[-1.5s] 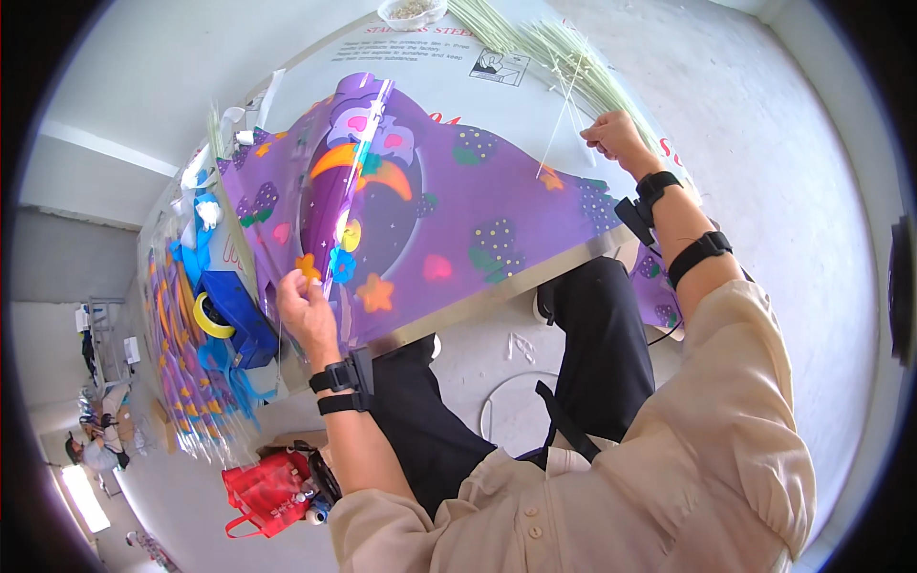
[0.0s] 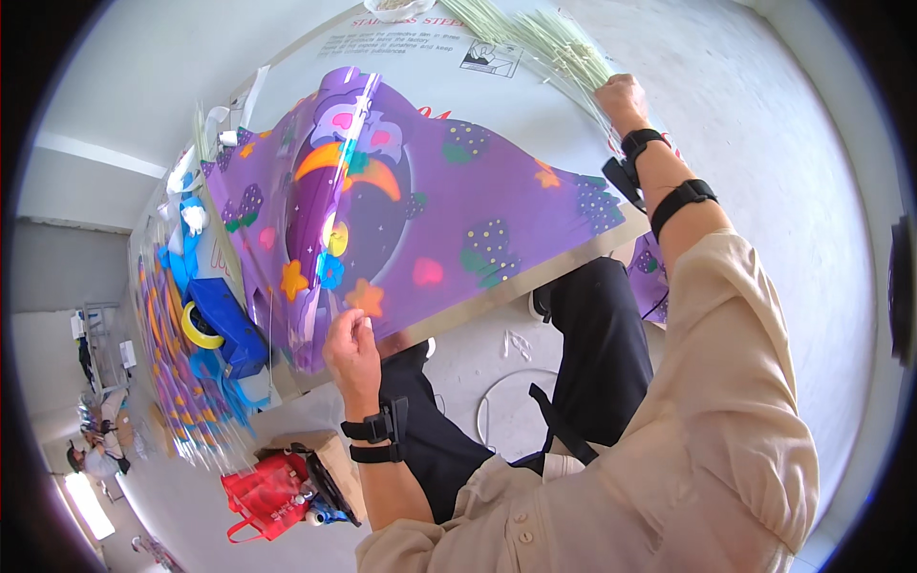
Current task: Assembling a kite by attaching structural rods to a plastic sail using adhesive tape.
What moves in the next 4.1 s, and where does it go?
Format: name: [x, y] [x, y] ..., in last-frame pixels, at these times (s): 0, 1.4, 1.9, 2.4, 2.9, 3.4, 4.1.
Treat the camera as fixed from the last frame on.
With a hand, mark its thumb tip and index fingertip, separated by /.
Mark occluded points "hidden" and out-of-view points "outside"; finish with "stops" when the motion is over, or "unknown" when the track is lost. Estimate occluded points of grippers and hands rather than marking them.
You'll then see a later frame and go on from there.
left hand: [368, 318]/[363, 311] [473, 257]/[471, 255] stops
right hand: [609, 90]/[609, 89] [534, 238]/[526, 228] [534, 233]/[521, 223] [528, 235]/[515, 224] [515, 239]/[506, 232] stops

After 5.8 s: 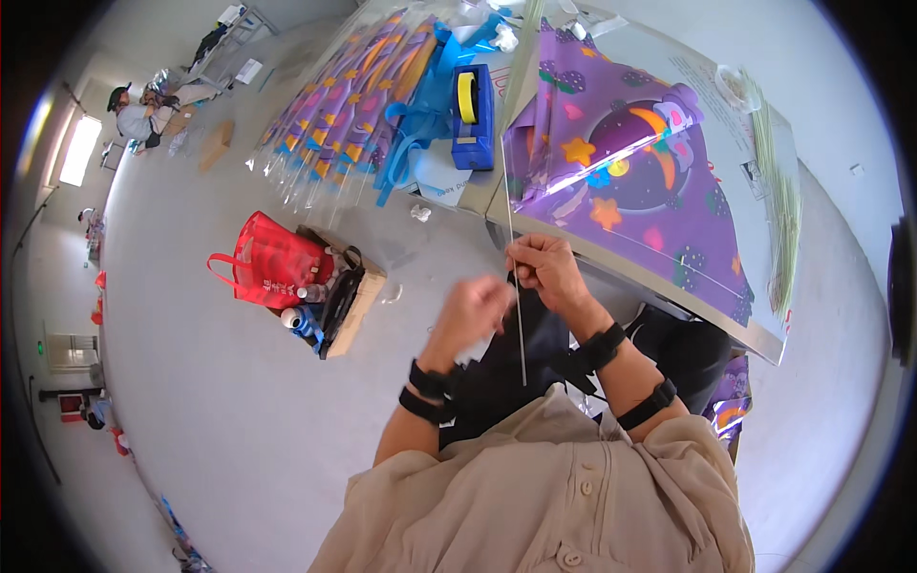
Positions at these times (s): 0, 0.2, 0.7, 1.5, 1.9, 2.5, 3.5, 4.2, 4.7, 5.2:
thin pale kite rod: [512, 258] [490, 261] [490, 257] [490, 261] [530, 205] [544, 146] stops
long strip of clear tape: hidden hidden [457, 134] [481, 271] [473, 261] [466, 249] [462, 268] [456, 268] [473, 267] [633, 319]
left hand: [499, 278]/[496, 290] [427, 172]/[426, 181] [453, 125]/[445, 132] [489, 362]/[490, 368] [484, 373]/[484, 377] [470, 379]/[468, 384] [450, 392]/[449, 397] [445, 395]/[445, 401] [428, 395]/[426, 398] [516, 323]/[509, 326]
right hand: [508, 244]/[510, 253] [487, 257]/[489, 263] [488, 258]/[489, 264] [486, 246]/[485, 252] [532, 184]/[532, 193] [471, 145]/[476, 148] [467, 157]/[471, 161] [462, 156]/[465, 157] [515, 156]/[522, 154] [735, 304]/[737, 307]

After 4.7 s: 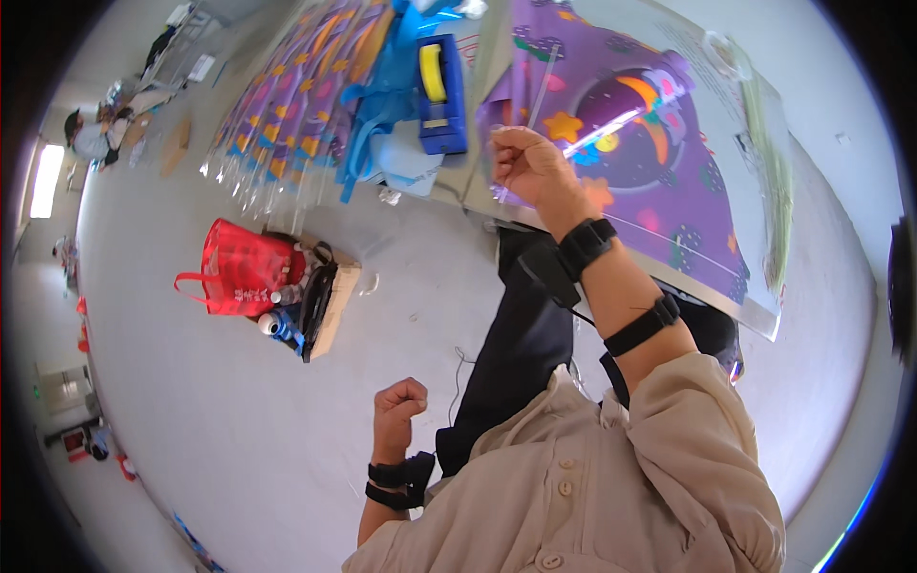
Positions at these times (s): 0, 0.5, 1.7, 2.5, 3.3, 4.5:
long strip of clear tape: [458, 265] [616, 307] [651, 237] [646, 243] stops
left hand: [422, 402]/[421, 406] [511, 327]/[504, 330] [583, 194]/[580, 194] [579, 201]/[575, 199] [573, 204]/[568, 202] [567, 204]/[564, 202]
right hand: [498, 136]/[505, 133] [735, 288]/[737, 291] [732, 275]/[731, 278] stops

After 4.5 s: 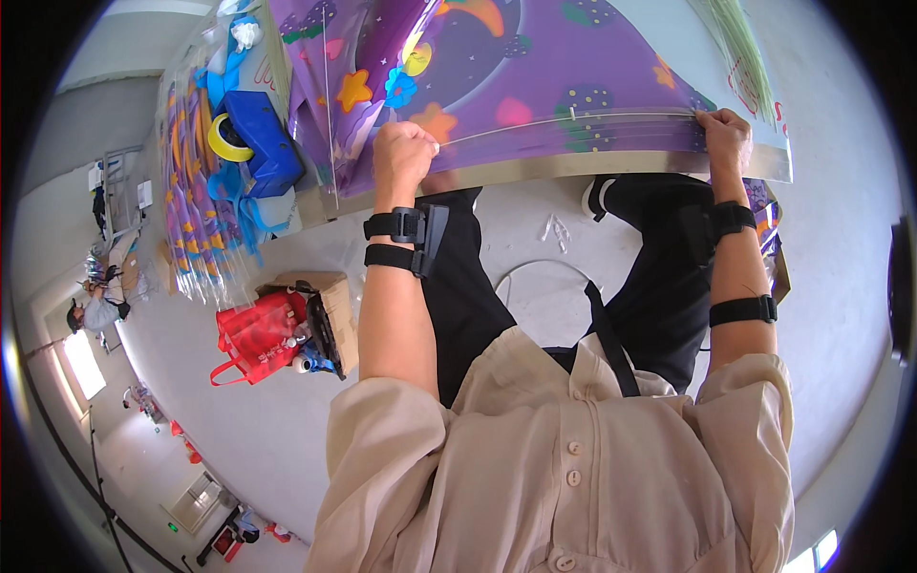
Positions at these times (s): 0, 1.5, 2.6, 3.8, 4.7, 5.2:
short piece of clear tape: hidden hidden hidden [260, 173] [300, 200] [548, 96]
left hand: [432, 147]/[431, 144] [424, 144]/[401, 131] [271, 179]/[272, 180] [249, 175]/[238, 175] [300, 200]/[294, 206] [538, 116]/[524, 92]
right hand: [699, 114]/[705, 120] [704, 112]/[715, 117] [666, 138]/[705, 101] [674, 129]/[702, 101] [668, 128]/[696, 98] [639, 127]/[637, 115]

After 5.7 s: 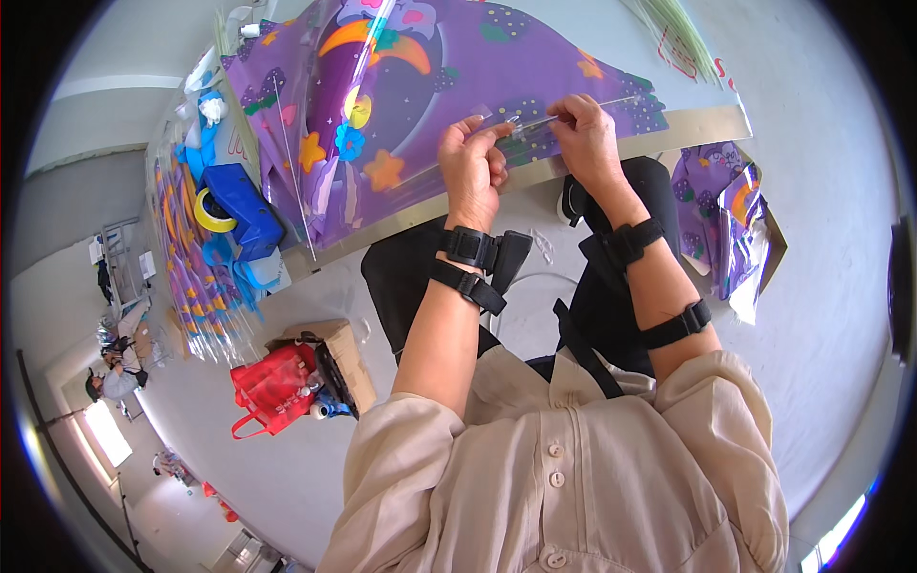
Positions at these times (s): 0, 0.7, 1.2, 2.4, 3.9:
right hand: [557, 123]/[554, 111] [528, 133]/[542, 116] [523, 135]/[542, 115] stops

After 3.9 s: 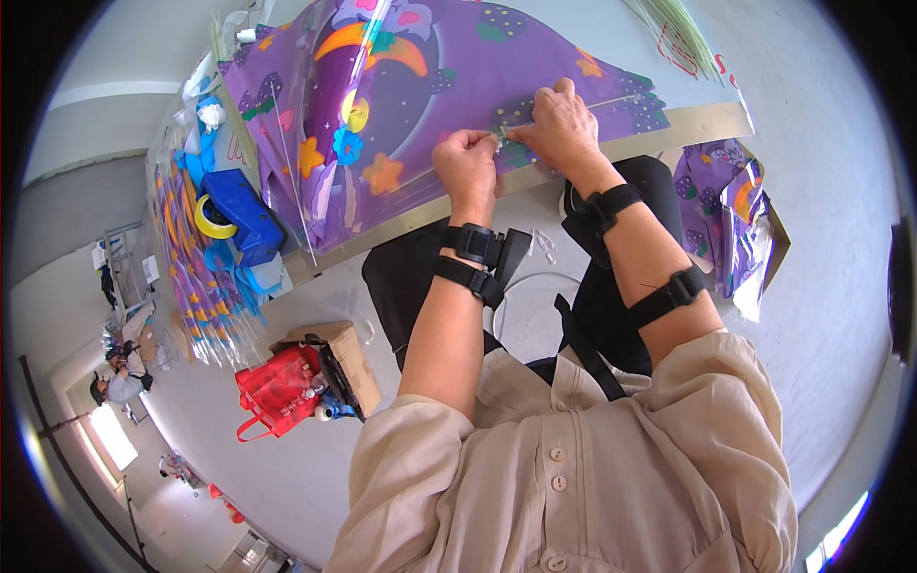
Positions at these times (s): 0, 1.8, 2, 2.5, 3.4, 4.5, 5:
purple printed plastic kite sail: [420, 106] [420, 106] [420, 106] [420, 106] [420, 106] [417, 98] [401, 98]
thin pale kite rod: [512, 132] [510, 126] [511, 126] [510, 128] [513, 133] [517, 120] [510, 92]
long strip of clear tape: [513, 135] [513, 135] [513, 135] [513, 135] [513, 135] [517, 124] [505, 95]
left hand: [493, 136]/[494, 137] [487, 134]/[481, 128] [489, 135]/[484, 128] [488, 134]/[484, 126] [482, 122]/[454, 123] [430, 202]/[408, 167] [388, 176]/[381, 163]
right hand: [518, 134]/[540, 108] [524, 124]/[525, 116] [524, 127]/[525, 116] [513, 138]/[525, 119] [523, 135]/[536, 122] [637, 76]/[640, 73] [641, 24]/[636, 29]

